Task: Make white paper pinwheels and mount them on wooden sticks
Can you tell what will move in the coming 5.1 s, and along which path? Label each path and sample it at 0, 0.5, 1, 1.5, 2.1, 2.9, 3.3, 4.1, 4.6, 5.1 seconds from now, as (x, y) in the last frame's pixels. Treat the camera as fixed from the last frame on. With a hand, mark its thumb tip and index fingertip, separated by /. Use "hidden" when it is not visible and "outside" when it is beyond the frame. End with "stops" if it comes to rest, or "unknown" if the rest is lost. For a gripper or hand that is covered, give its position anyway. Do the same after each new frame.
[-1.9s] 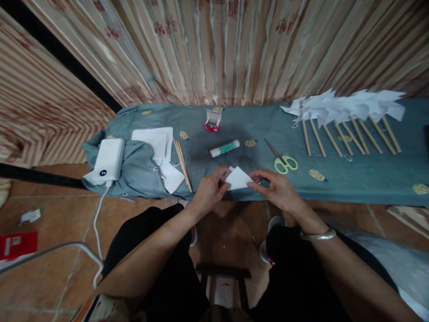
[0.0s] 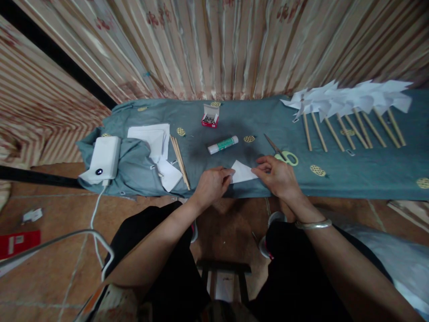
white paper square: (241, 174) (241, 173) (241, 172) (239, 173) (239, 171) (240, 172) (240, 175) (241, 175) (247, 161) (249, 153)
left hand: (230, 177)/(235, 175) (230, 177)/(235, 174) (230, 176)/(234, 174) (231, 175)/(233, 177) (238, 185)/(241, 175) (229, 193)/(238, 178) (213, 200)/(223, 184) (213, 201)/(223, 185) (222, 168)/(226, 164) (243, 163)/(238, 171)
right hand: (253, 169)/(254, 164) (254, 168)/(254, 164) (253, 168)/(254, 164) (249, 174)/(239, 167) (248, 175)/(238, 169) (256, 192)/(250, 176) (266, 191)/(261, 174) (259, 177)/(257, 176) (268, 172)/(267, 171) (288, 159)/(288, 152)

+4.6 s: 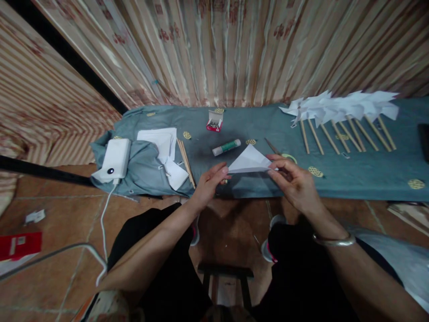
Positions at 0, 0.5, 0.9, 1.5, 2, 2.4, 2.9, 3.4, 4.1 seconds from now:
white paper square: (249, 161) (252, 154) (257, 151) (232, 128) (238, 129) (244, 129) (248, 130) stops
green-handled scissors: (279, 154) (279, 154) (278, 156) (273, 156) (251, 168) (253, 165) stops
left hand: (226, 168)/(230, 165) (246, 163)/(241, 171) (244, 146)/(242, 148) (221, 131)/(218, 138) (225, 129)/(224, 133) (232, 129)/(229, 134) (235, 131)/(233, 135) stops
right hand: (269, 172)/(267, 171) (287, 160)/(287, 154) (281, 162)/(283, 157) (272, 159)/(263, 159) (253, 177)/(239, 174) (255, 173)/(241, 173) stops

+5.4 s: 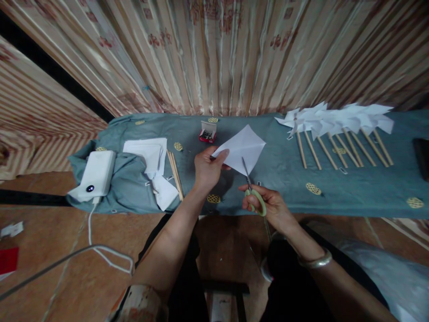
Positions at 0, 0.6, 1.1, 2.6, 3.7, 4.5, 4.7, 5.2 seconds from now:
white paper square: (244, 148) (246, 150) (246, 151) (247, 152) (248, 153) (231, 151) (243, 163) (248, 165)
green-handled scissors: (249, 184) (250, 183) (251, 182) (251, 183) (250, 184) (273, 182) (294, 168) (278, 169)
left hand: (230, 149)/(228, 152) (231, 152)/(230, 155) (233, 152)/(231, 156) (232, 153)/(231, 157) (233, 153)/(231, 158) (219, 152)/(216, 155) (229, 161)/(225, 165) (234, 157)/(238, 161)
right hand: (245, 195)/(239, 192) (247, 194)/(240, 190) (247, 193)/(240, 190) (246, 193)/(240, 191) (243, 195)/(241, 192) (267, 193)/(262, 190) (273, 178)/(278, 171) (260, 179)/(267, 172)

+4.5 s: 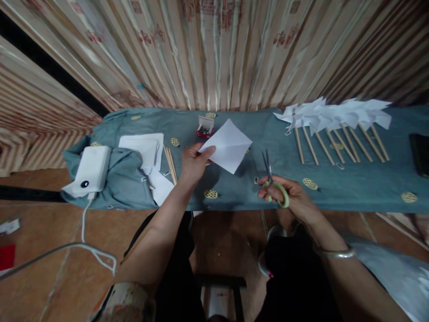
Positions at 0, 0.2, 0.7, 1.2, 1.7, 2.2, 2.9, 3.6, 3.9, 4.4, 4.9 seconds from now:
white paper square: (229, 146) (241, 158) (246, 160) (243, 153) (233, 149) (230, 145) (234, 147) stops
green-handled scissors: (270, 177) (291, 162) (275, 164) (262, 163) (257, 169) (248, 186) stops
left hand: (216, 147)/(213, 150) (226, 156)/(222, 160) (231, 152)/(235, 156) (244, 168)/(240, 161) (238, 157)/(232, 154) (234, 153)/(228, 152) (237, 156)/(233, 155) stops
right hand: (264, 188)/(259, 185) (270, 173)/(275, 166) (257, 173)/(264, 167) (245, 169)/(253, 163) (243, 178)/(246, 173) (241, 199)/(239, 197) stops

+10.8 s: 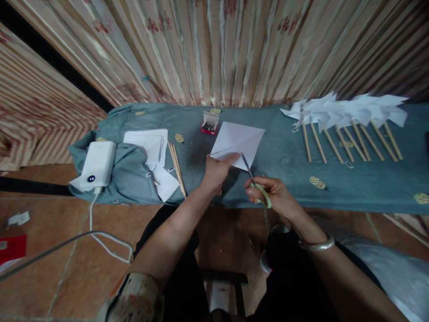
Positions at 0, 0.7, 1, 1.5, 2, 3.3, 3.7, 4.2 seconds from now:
white paper square: (237, 146) (249, 153) (255, 165) (254, 159) (250, 154) (243, 142) stops
green-handled scissors: (253, 180) (292, 160) (296, 159) (284, 160) (280, 161) (256, 183) stops
left hand: (241, 154)/(236, 150) (246, 162)/(242, 155) (250, 169)/(247, 170) (250, 159)/(244, 165) (247, 153)/(242, 154) (239, 143)/(235, 148) stops
right hand: (244, 192)/(246, 192) (283, 161)/(277, 165) (280, 162)/(278, 159) (265, 168)/(271, 165) (265, 165)/(265, 167) (250, 191)/(246, 194) (249, 195)/(247, 195) (248, 195)/(248, 195)

